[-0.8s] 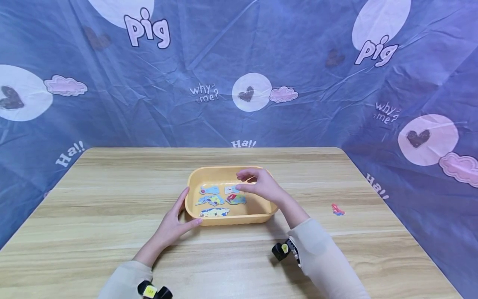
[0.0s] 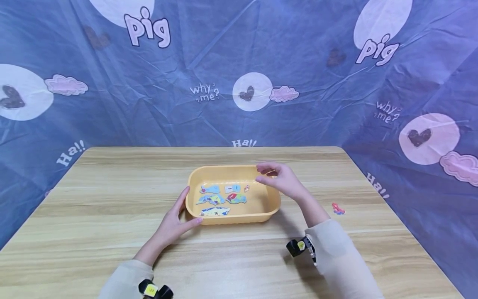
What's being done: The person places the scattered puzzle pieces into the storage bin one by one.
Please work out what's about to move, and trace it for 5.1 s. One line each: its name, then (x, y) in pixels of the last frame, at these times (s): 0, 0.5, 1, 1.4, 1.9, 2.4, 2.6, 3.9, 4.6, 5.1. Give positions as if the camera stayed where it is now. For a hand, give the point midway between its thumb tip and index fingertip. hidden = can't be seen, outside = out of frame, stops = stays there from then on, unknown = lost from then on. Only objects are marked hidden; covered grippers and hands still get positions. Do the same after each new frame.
right hand: (261, 174) (281, 173) (298, 174) (314, 176) (337, 180) (354, 187) (357, 190) (356, 206) (349, 213) (348, 215)

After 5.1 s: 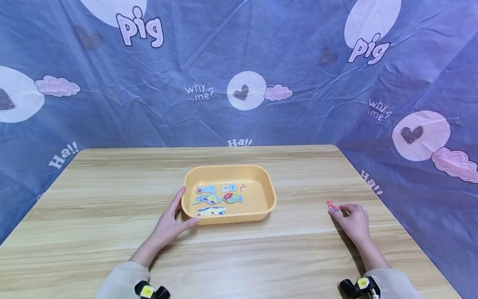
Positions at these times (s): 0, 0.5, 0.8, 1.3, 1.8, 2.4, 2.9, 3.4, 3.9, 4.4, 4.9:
red and blue puzzle piece: (332, 207) (331, 206) (331, 206) (330, 206) (328, 206) (327, 206) (327, 206) (326, 205) (327, 196) (319, 189) (306, 180)
right hand: (343, 212) (343, 211) (343, 211) (341, 211) (340, 211) (336, 210) (337, 210) (337, 209) (335, 199) (327, 192) (313, 183)

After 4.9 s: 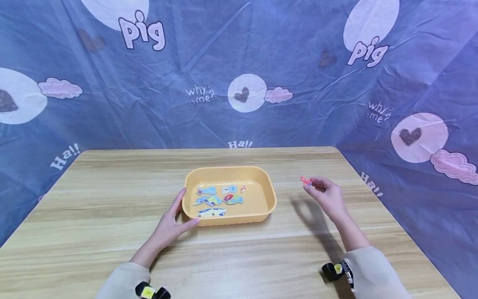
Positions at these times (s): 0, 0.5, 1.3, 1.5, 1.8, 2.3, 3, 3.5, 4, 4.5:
red and blue puzzle piece: (306, 181) (290, 175) (263, 172) (260, 173) (255, 176) (245, 184) (240, 192) (235, 199) (237, 205) (237, 209)
right hand: (313, 184) (297, 177) (271, 175) (266, 176) (261, 179) (251, 187) (247, 194) (244, 201) (244, 210) (244, 211)

